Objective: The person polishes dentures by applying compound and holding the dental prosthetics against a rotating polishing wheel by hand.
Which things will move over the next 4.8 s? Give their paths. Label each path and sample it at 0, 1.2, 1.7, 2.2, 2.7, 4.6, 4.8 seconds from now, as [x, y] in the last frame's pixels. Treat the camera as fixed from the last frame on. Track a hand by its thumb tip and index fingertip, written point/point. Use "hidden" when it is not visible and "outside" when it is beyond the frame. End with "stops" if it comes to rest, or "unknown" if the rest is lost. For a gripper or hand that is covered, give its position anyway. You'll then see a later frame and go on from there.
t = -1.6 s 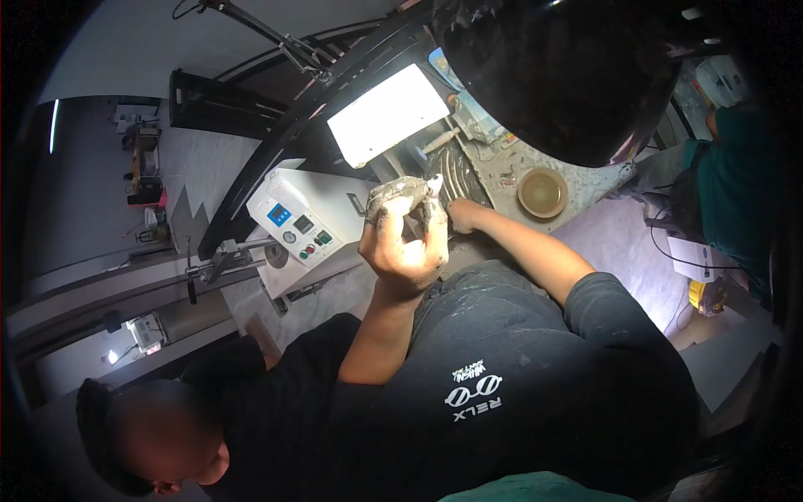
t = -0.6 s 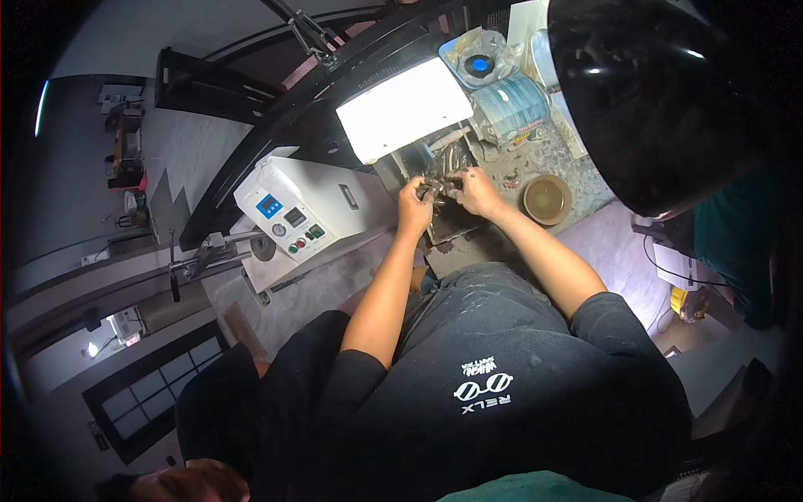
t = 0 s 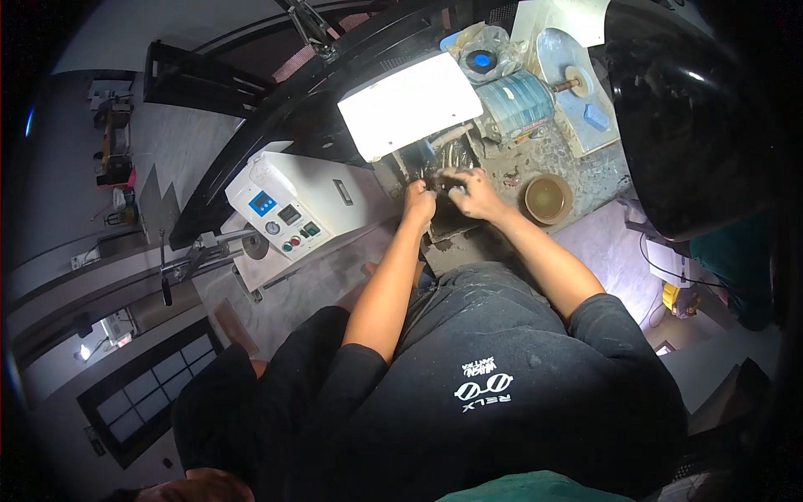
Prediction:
left hand: [434, 196]/[438, 183] [428, 183]/[426, 174] [429, 178]/[427, 170] [430, 174]/[431, 171] [434, 175]/[433, 171] [422, 182]/[424, 170] [424, 185]/[421, 175]
right hand: [455, 190]/[445, 174] [457, 177]/[452, 165] [454, 173]/[449, 164] [455, 172]/[451, 166] [460, 174]/[456, 167] [459, 204]/[457, 203] [455, 184]/[441, 170]

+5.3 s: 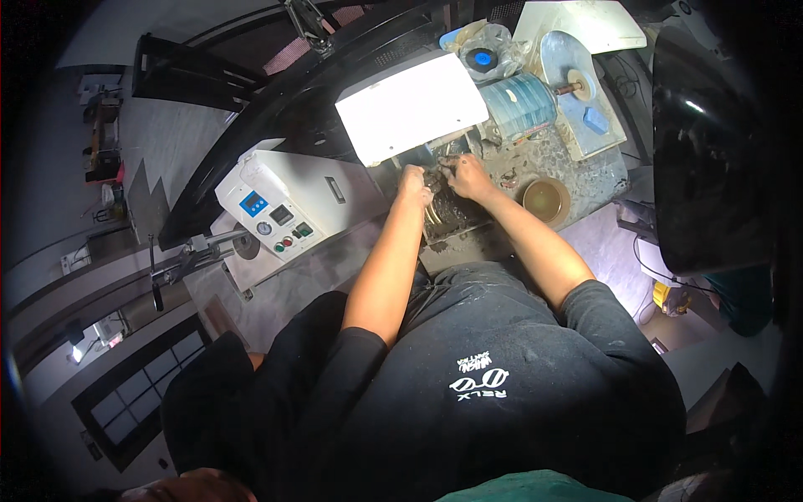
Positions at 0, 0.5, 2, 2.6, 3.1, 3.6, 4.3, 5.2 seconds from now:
small pink denture piece: [432, 169] [437, 171] [414, 183] [429, 177] [435, 171] [426, 172] [432, 172] [436, 169]
left hand: [421, 168]/[422, 168] [420, 169]/[422, 167] [419, 191]/[418, 174] [431, 186]/[431, 174] [428, 179]/[422, 175] stops
right hand: [448, 170]/[444, 161] [450, 176]/[445, 167] [445, 238]/[451, 233] [453, 181]/[447, 167] [452, 169]/[455, 159] [447, 178]/[448, 164] [456, 179]/[453, 165] [457, 174]/[461, 171]

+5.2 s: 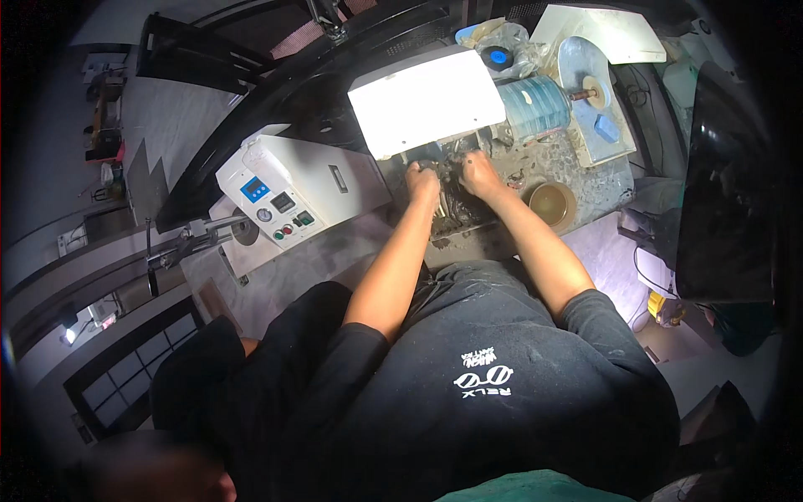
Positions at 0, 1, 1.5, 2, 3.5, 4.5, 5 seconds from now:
small pink denture piece: [438, 166] [440, 167] [438, 165] [435, 167] [443, 186] [503, 231] [508, 236]
left hand: [427, 174]/[428, 167] [432, 176]/[430, 172] [429, 172]/[421, 174] [426, 172]/[420, 169] [435, 186]/[435, 187] [496, 236]/[489, 229] [499, 242]/[491, 237]
right hand: [459, 172]/[464, 169] [459, 165]/[463, 166] [458, 155]/[463, 167] [457, 157]/[463, 167] [471, 200]/[462, 186] [524, 244]/[529, 226] [523, 252]/[528, 236]

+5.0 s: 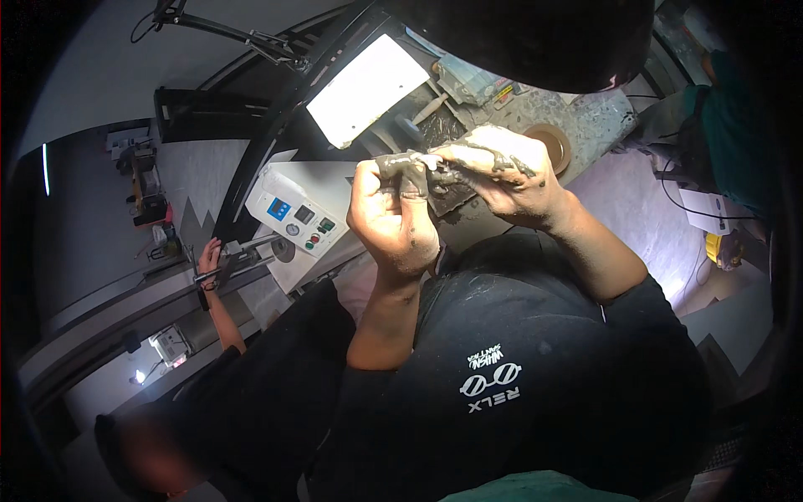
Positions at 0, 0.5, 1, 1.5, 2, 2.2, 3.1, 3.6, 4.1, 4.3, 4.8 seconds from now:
left hand: [417, 166]/[411, 165] [407, 160]/[406, 155] [413, 160]/[414, 149] [421, 156]/[423, 149] [424, 159]/[424, 149] [421, 159]/[421, 150] [423, 158]/[424, 150] [423, 160]/[419, 154] [416, 158]/[416, 151] [418, 156]/[415, 147] [416, 156]/[411, 146]
right hand: [468, 177]/[448, 154] [452, 169]/[433, 133] [443, 162]/[436, 145] [449, 151]/[443, 142] [453, 152]/[441, 141] [452, 154]/[440, 144] [453, 151]/[451, 147] [451, 150]/[452, 144] [449, 149]/[456, 149] [445, 142]/[455, 148] [450, 154]/[455, 152]

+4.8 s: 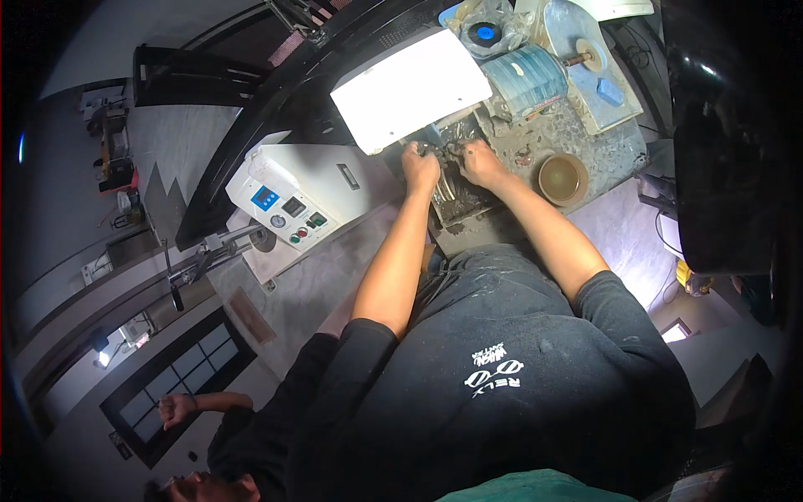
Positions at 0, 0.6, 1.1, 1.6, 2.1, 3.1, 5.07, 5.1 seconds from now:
small pink denture piece: [435, 148] [430, 148] [433, 148] [437, 147] [442, 148] [442, 170] [501, 173] [503, 176]
left hand: [425, 156]/[420, 143] [419, 154]/[417, 144] [422, 155]/[422, 147] [430, 156]/[431, 150] [429, 153]/[429, 153] [426, 183]/[428, 173] [499, 181]/[500, 167] [499, 182]/[500, 169]
right hand: [461, 159]/[466, 157] [457, 154]/[464, 156] [462, 157]/[464, 153] [461, 150]/[466, 148] [462, 143]/[466, 144] [467, 184]/[462, 163] [469, 206]/[468, 186] [469, 209]/[467, 187]

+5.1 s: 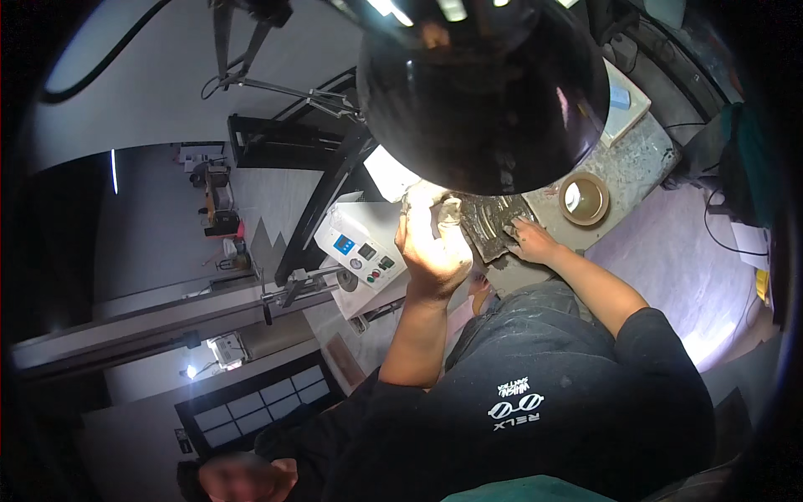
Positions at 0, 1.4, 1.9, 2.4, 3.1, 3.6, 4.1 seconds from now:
small pink denture piece: [449, 197] [449, 196] [450, 190] [520, 188] [537, 184] [483, 216] [485, 217]
left hand: [448, 202]/[445, 193] [436, 201]/[438, 196] [441, 204]/[440, 194] [521, 197]/[518, 187] [534, 186]/[533, 185] [486, 216]/[483, 208] [485, 220]/[482, 214]
right hand: [511, 247]/[508, 227] [508, 247]/[510, 222] [509, 245]/[513, 222] [510, 246]/[507, 221] [510, 246]/[513, 229] [510, 242]/[512, 231] [510, 212]/[499, 203]

